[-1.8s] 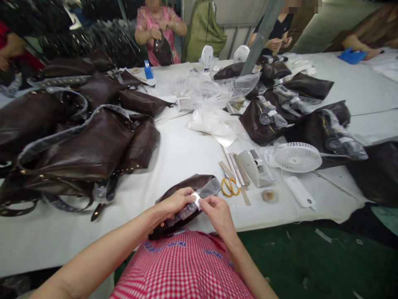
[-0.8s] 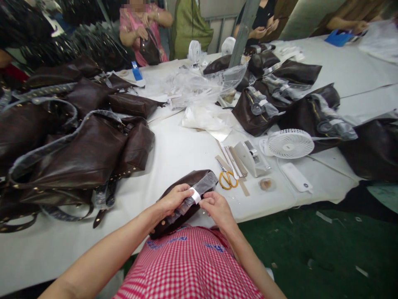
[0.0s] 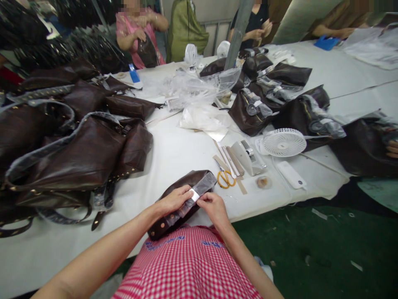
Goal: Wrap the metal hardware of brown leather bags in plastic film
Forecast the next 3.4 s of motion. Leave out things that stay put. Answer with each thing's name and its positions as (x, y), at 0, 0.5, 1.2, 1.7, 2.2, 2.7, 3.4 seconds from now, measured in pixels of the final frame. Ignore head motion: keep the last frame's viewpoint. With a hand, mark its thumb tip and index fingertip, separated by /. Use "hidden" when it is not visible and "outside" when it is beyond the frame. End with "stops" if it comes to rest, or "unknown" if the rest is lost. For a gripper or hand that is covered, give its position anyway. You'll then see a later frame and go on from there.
left hand: (195, 192)/(191, 198) (196, 195)/(192, 202) (198, 200)/(194, 196) (197, 208)/(198, 196) (187, 220)/(189, 195) (164, 225)/(158, 206) (147, 199)/(142, 190)
right hand: (197, 201)/(200, 203) (200, 202)/(201, 206) (205, 198)/(205, 212) (201, 198)/(200, 207) (193, 210)/(189, 210) (208, 189)/(201, 173) (208, 181)/(204, 168)

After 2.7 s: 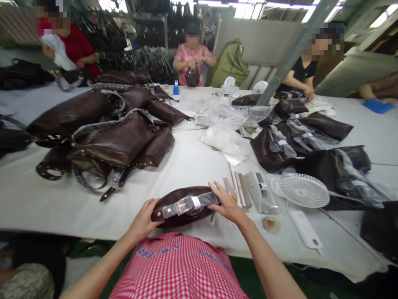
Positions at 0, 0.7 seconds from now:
left hand: (162, 218)/(162, 199) (155, 190)/(153, 181)

